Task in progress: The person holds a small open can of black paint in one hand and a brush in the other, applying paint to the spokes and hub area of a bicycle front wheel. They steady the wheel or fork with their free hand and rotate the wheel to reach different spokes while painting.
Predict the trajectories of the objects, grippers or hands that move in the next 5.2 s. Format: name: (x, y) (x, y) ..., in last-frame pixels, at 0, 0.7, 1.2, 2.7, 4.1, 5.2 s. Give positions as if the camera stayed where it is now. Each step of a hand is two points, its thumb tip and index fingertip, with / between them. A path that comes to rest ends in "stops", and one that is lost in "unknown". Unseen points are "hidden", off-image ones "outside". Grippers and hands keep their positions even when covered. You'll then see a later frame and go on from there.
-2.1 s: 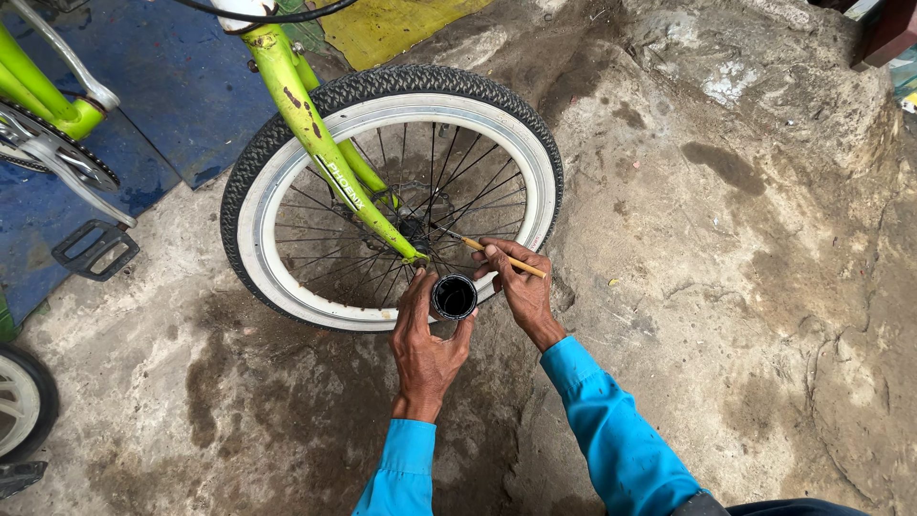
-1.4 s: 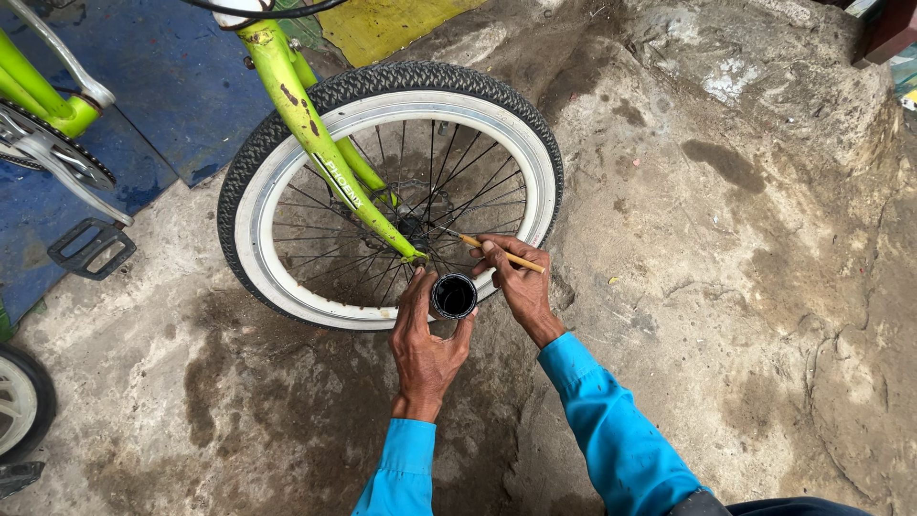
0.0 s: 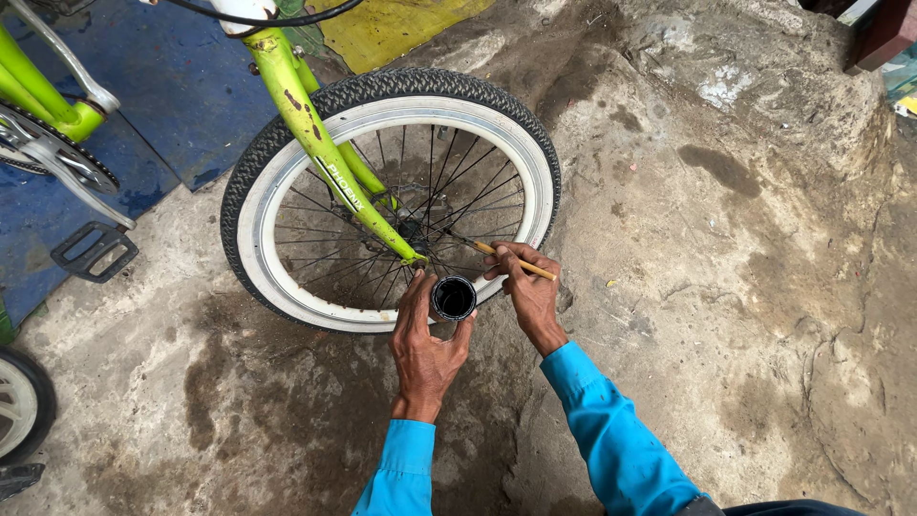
small open can of black paint: (454, 298) (454, 298) (454, 299) (457, 299) (462, 307) (475, 334)
thin wooden-handled paintbrush: (502, 257) (498, 255) (500, 254) (532, 265) (551, 257) (550, 327)
left hand: (470, 313)/(432, 277) (470, 314)/(434, 278) (472, 314)/(435, 278) (472, 314)/(437, 279) (476, 321)/(441, 285) (499, 333)/(460, 298)
right hand: (501, 249)/(494, 246) (497, 247)/(490, 245) (500, 249)/(494, 247) (539, 256)/(530, 256) (557, 249)/(547, 248) (545, 323)/(542, 323)

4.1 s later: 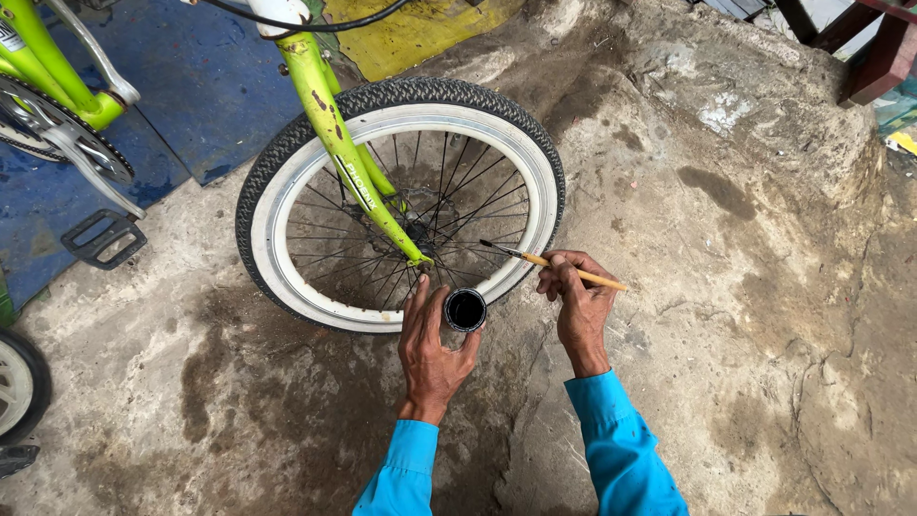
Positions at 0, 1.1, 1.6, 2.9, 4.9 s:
small open can of black paint: (464, 310) (477, 343) stops
thin wooden-handled paintbrush: (553, 265) (548, 335) (532, 322) (531, 332) hidden
left hand: (476, 324)/(445, 287) (497, 338)/(461, 302) (427, 332)/(406, 327) (394, 300)/(354, 296) unknown
right hand: (559, 258)/(549, 256) (544, 331)/(540, 331) (527, 317)/(525, 317) (527, 327)/(524, 328) unknown

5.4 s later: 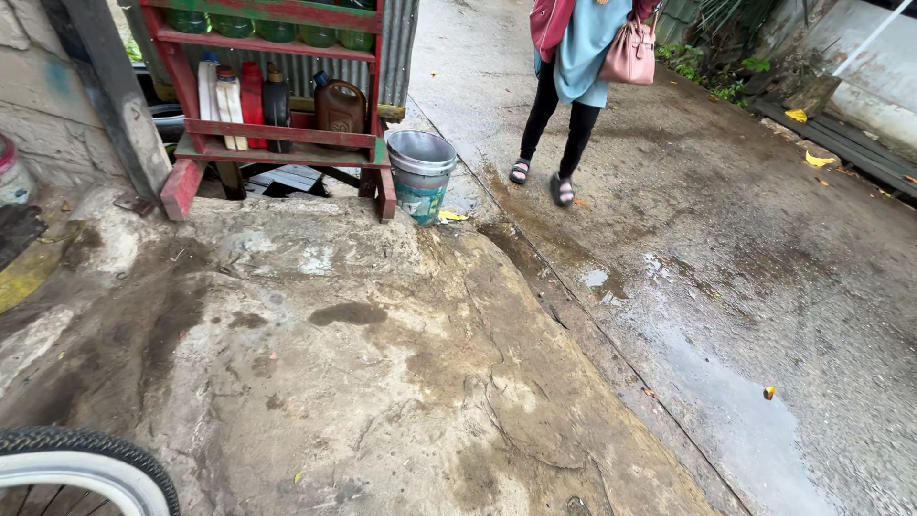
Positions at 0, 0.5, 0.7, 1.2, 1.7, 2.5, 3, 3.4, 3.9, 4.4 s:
thin wooden-handled paintbrush: hidden outside outside (141, 442) (74, 421) (38, 422) outside outside outside outside

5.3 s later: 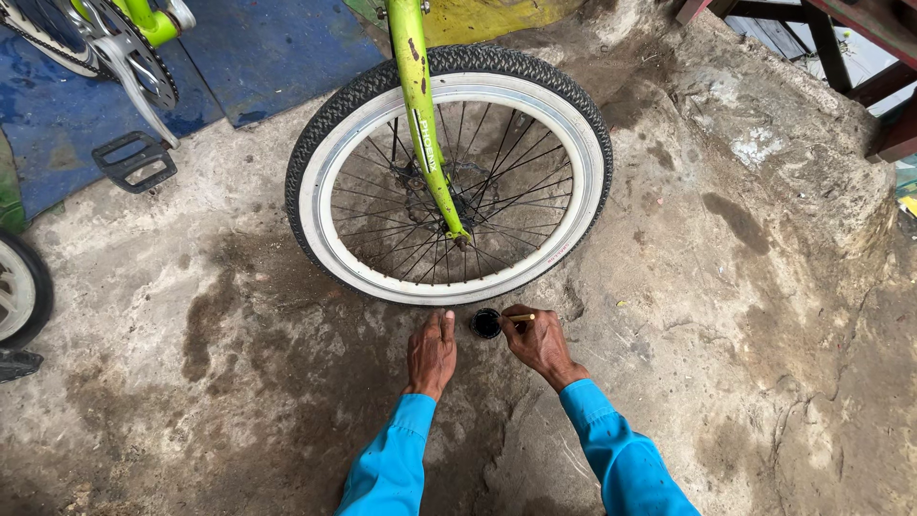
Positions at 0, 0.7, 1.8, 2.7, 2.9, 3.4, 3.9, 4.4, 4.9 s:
thin wooden-handled paintbrush: (512, 320) (518, 315) (530, 319) (553, 281) (553, 276) (555, 279) (555, 279) (551, 281) (558, 271)
left hand: (456, 297)/(442, 295) (455, 295)/(440, 295) (459, 296)/(444, 284) (471, 329)/(437, 302) (475, 333)/(439, 308) (476, 325)/(444, 298) (469, 333)/(442, 303) (468, 339)/(443, 305) (467, 340)/(442, 309)
right hand: (498, 316)/(500, 313) (504, 312)/(507, 309) (522, 320)/(516, 319) (551, 269)/(539, 262) (551, 265)/(540, 257) (553, 265)/(540, 258) (550, 269)/(542, 259) (544, 272)/(540, 261) (555, 260)/(549, 252)

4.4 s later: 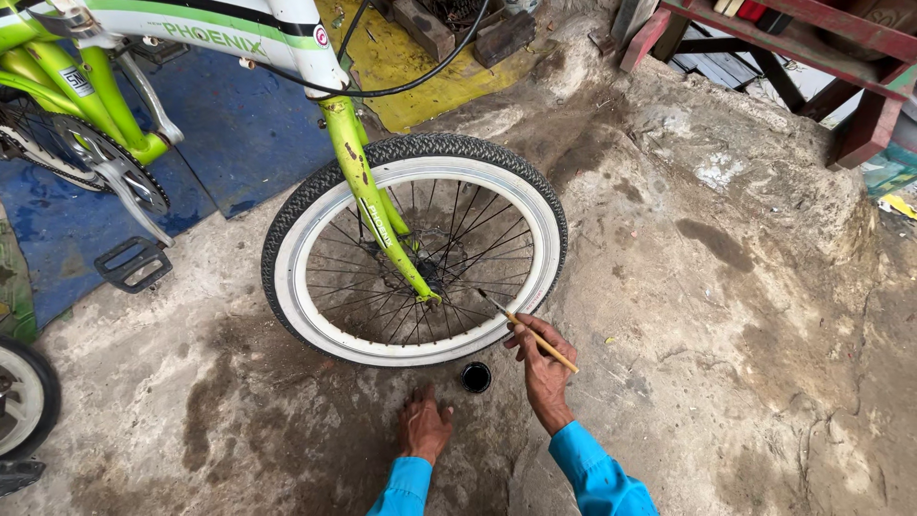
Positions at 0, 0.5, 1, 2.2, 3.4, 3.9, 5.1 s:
thin wooden-handled paintbrush: (527, 330) (534, 319) (537, 315) (548, 320) (545, 321) (553, 323) (502, 328)
right hand: (518, 322)/(515, 311) (528, 308)/(524, 300) (532, 304)/(528, 298) (539, 311)/(545, 298) (534, 313)/(539, 302) (541, 313)/(546, 302) (490, 323)/(493, 311)

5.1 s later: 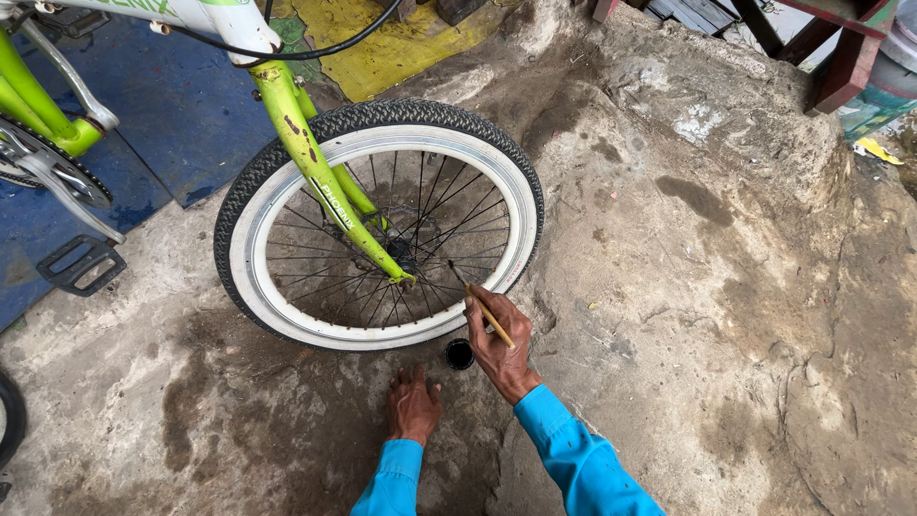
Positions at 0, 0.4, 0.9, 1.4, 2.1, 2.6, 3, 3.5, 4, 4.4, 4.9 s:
thin wooden-handled paintbrush: (481, 304) (473, 310) (469, 310) (463, 311) (468, 308) (480, 301) (481, 306) (468, 311) (498, 300) (495, 303) (462, 313)
right hand: (469, 300)/(471, 287) (460, 306)/(462, 292) (455, 306)/(456, 293) (448, 308)/(451, 293) (450, 302)/(452, 289) (468, 296)/(469, 284) (467, 300)/(467, 289) (453, 306)/(454, 295) (484, 294)/(485, 283) (479, 297)/(479, 287) (446, 308)/(448, 297)

